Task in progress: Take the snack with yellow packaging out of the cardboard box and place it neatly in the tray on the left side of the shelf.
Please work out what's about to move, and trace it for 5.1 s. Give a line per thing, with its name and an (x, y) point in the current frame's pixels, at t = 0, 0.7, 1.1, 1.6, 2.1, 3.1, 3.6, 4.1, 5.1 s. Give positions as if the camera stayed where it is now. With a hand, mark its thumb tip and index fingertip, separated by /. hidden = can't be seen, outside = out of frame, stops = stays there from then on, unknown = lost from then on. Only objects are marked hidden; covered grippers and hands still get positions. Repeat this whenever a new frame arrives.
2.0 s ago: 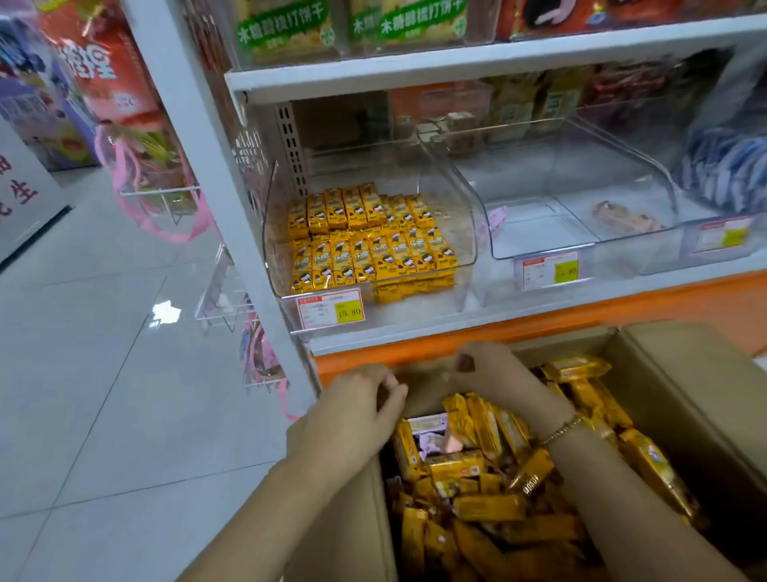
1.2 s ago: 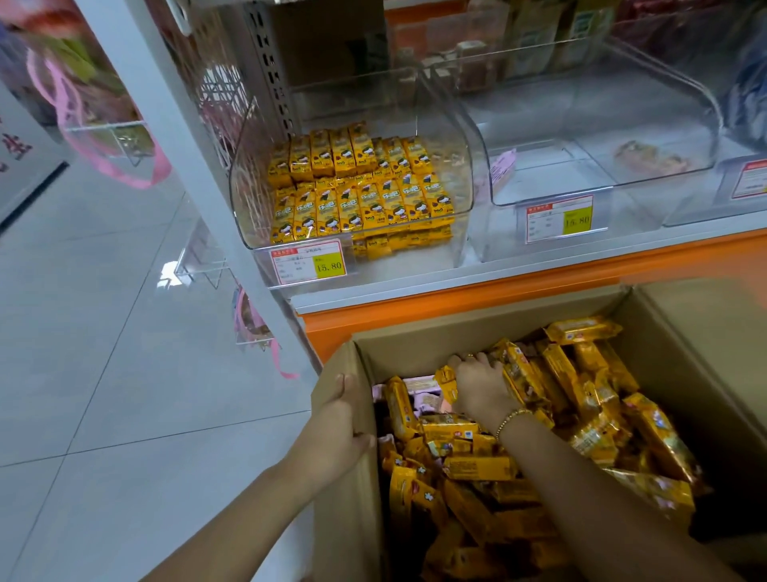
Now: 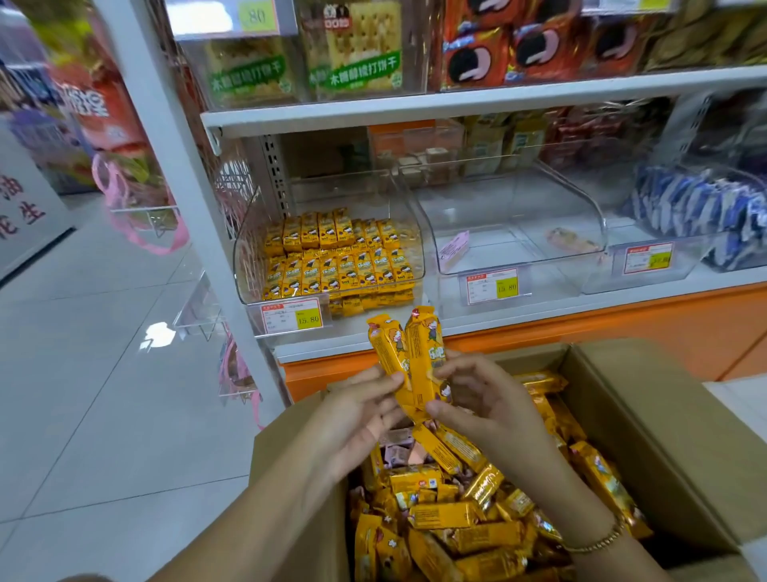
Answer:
pair of yellow snack packets: (409, 358) (406, 337) (368, 238) (365, 213) (358, 219) (368, 225) stops
pair of yellow snack packets: hidden hidden hidden hidden (411, 390) (461, 432) (401, 378) (396, 376) (404, 377)
left hand: (405, 376)/(420, 361) (396, 343)/(416, 334) (332, 264)/(348, 256) (325, 295)/(330, 260) (347, 314)/(360, 297) (339, 455)/(344, 430) (398, 396)/(404, 402) (390, 382)/(398, 377) (418, 388)/(406, 377)
right hand: (421, 406)/(431, 376) (425, 368)/(426, 335) (361, 275)/(385, 250) (361, 222)/(378, 201) (359, 232)/(359, 221) (461, 459)/(483, 424) (411, 411)/(414, 393) (419, 394)/(403, 386) (448, 386)/(435, 355)

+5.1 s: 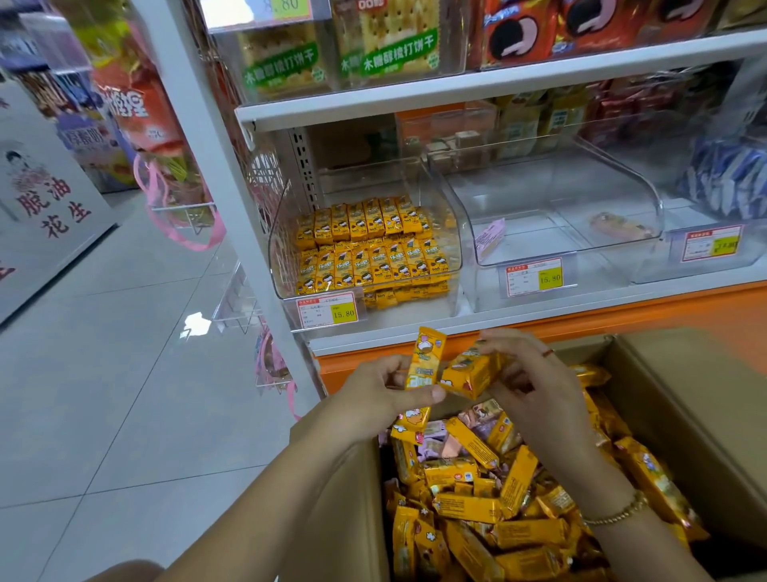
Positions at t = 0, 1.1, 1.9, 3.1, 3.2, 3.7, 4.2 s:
pair of yellow snack packets: (443, 374) (419, 366) (318, 261) (310, 263) stops
pair of yellow snack packets: hidden hidden hidden (455, 453) (455, 454) (423, 399) (444, 384)
left hand: (460, 386)/(445, 373) (418, 388)/(425, 342) (304, 306)/(306, 288) (372, 477)/(357, 433) (372, 479)/(354, 435) (405, 389)/(395, 401) (406, 400)/(411, 412)
right hand: (488, 383)/(476, 351) (450, 367)/(401, 297) (317, 273)/(345, 264) (467, 472)/(454, 442) (466, 475)/(455, 450) (431, 435)/(434, 410) (489, 391)/(470, 363)

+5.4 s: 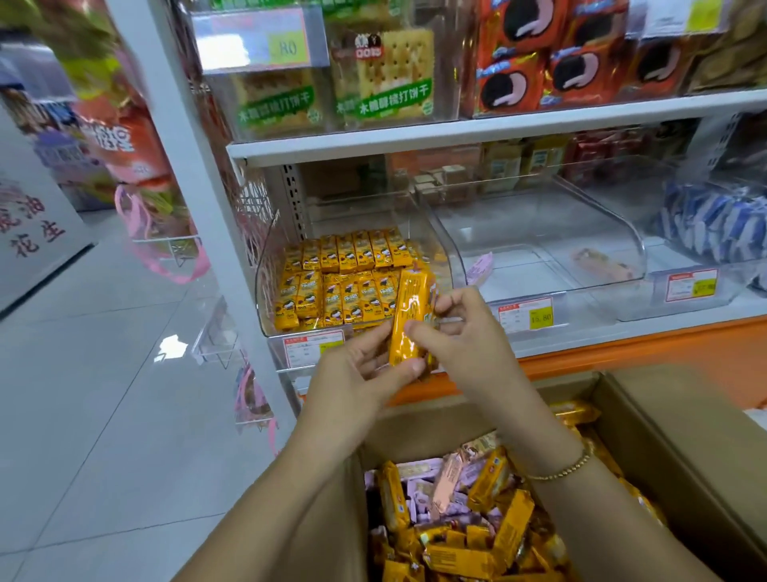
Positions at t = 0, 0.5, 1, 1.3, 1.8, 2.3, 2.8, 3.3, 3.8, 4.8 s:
pair of yellow snack packets: (412, 318) (341, 296) stops
pair of yellow snack packets: hidden hidden hidden hidden (460, 565) (460, 565) (448, 550) (429, 548) (419, 507) (406, 364)
left hand: (420, 364)/(417, 318) (317, 340)/(316, 306) (326, 348)/(330, 365) (385, 401)/(360, 431) (372, 516)/(376, 495) (355, 501)/(354, 466) (354, 484)/(348, 463) (366, 499)/(351, 457) (407, 501)/(405, 489) (387, 357)/(391, 353)
right hand: (404, 324)/(435, 310) (334, 291)/(359, 273) (346, 255)/(349, 268) (378, 338)/(401, 343) (499, 570)/(492, 485) (536, 521)/(527, 494) (441, 547)/(471, 552) outside/(458, 556) (452, 527)/(436, 489) (424, 400)/(418, 308)

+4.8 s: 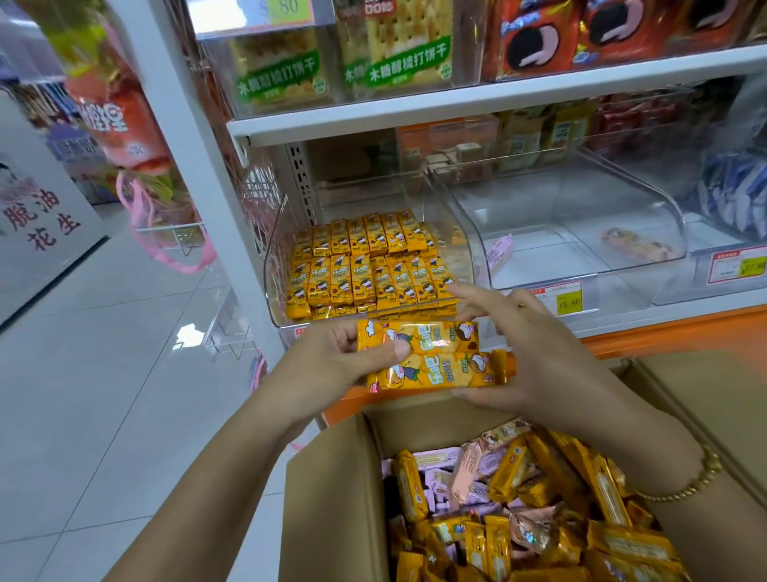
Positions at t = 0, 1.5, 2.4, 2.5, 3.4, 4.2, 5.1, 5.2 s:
pair of yellow snack packets: (425, 355) (390, 271) stops
pair of yellow snack packets: hidden hidden (481, 556) (483, 553) (515, 375) (575, 340) (414, 274) (413, 274)
left hand: (406, 349)/(409, 344) (392, 388)/(364, 417) (381, 518)/(367, 483) (380, 520)/(366, 488) (516, 379)/(511, 364) (421, 276)/(421, 251) (401, 287)/(399, 258) (399, 287)/(395, 256)
right hand: (446, 394)/(439, 296) (405, 350)/(423, 346) (469, 548)/(468, 512) (471, 543)/(472, 517) (575, 441)/(544, 405) (563, 383)/(587, 337) (419, 258)/(416, 253) (419, 264)/(420, 261)

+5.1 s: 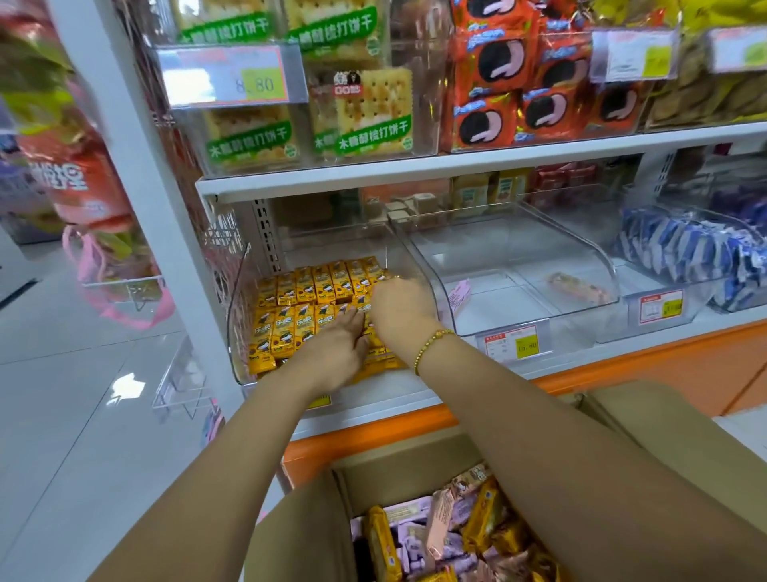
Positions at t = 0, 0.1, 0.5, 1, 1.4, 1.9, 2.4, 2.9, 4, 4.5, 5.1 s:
pair of yellow snack packets: (381, 322) (380, 321) (389, 308) (398, 310) stops
yellow snack packet: hidden hidden hidden hidden (554, 524) (492, 479) (399, 363) (313, 320) hidden hidden hidden
yellow snack packet: hidden hidden hidden hidden (570, 515) (522, 463) (434, 340) (421, 252) (420, 266) (392, 252) (382, 257)
left hand: (370, 336)/(366, 305) (367, 335)/(362, 304) (364, 351)/(359, 324) (361, 551)/(359, 541) outside (470, 512)/(464, 510) (386, 320)/(402, 330) (314, 288)/(306, 298) (406, 245)/(411, 259) (384, 240)/(390, 246) (385, 280)/(372, 267)
right hand: (386, 305)/(383, 301) (385, 311)/(386, 308) (392, 321)/(393, 325) (501, 494)/(506, 484) outside/(568, 544) (507, 526)/(520, 457) (411, 333)/(416, 311) (429, 276)/(439, 243) (444, 261)/(425, 243) (394, 282)/(380, 242) (394, 246)/(389, 246)

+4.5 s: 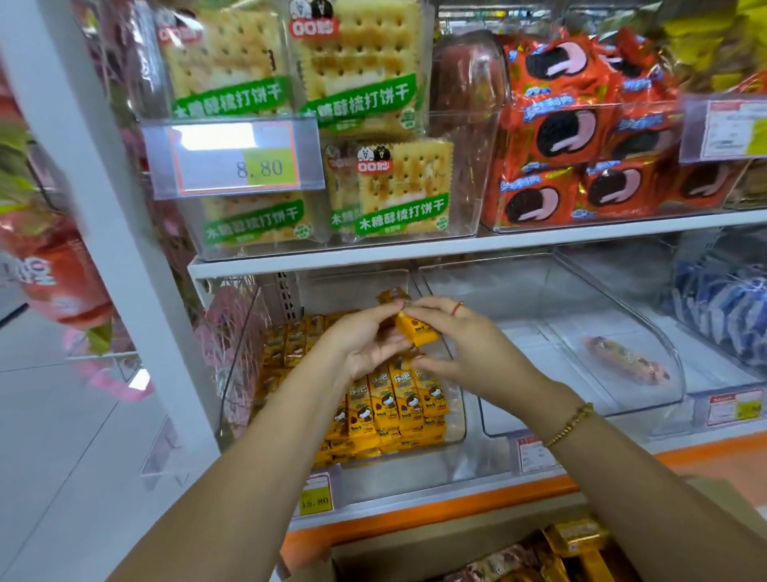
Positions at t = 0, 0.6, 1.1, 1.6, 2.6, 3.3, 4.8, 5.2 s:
left hand: (405, 306)/(412, 311) (403, 340)/(390, 320) (390, 342)/(391, 310) (376, 366)/(369, 345) (273, 478)/(287, 460) (272, 460)/(286, 448) outside outside
right hand: (415, 361)/(401, 312) (416, 304)/(410, 302) (422, 323)/(418, 331) (419, 316)/(414, 320) (259, 362)/(266, 322) (331, 451)/(308, 372) outside outside

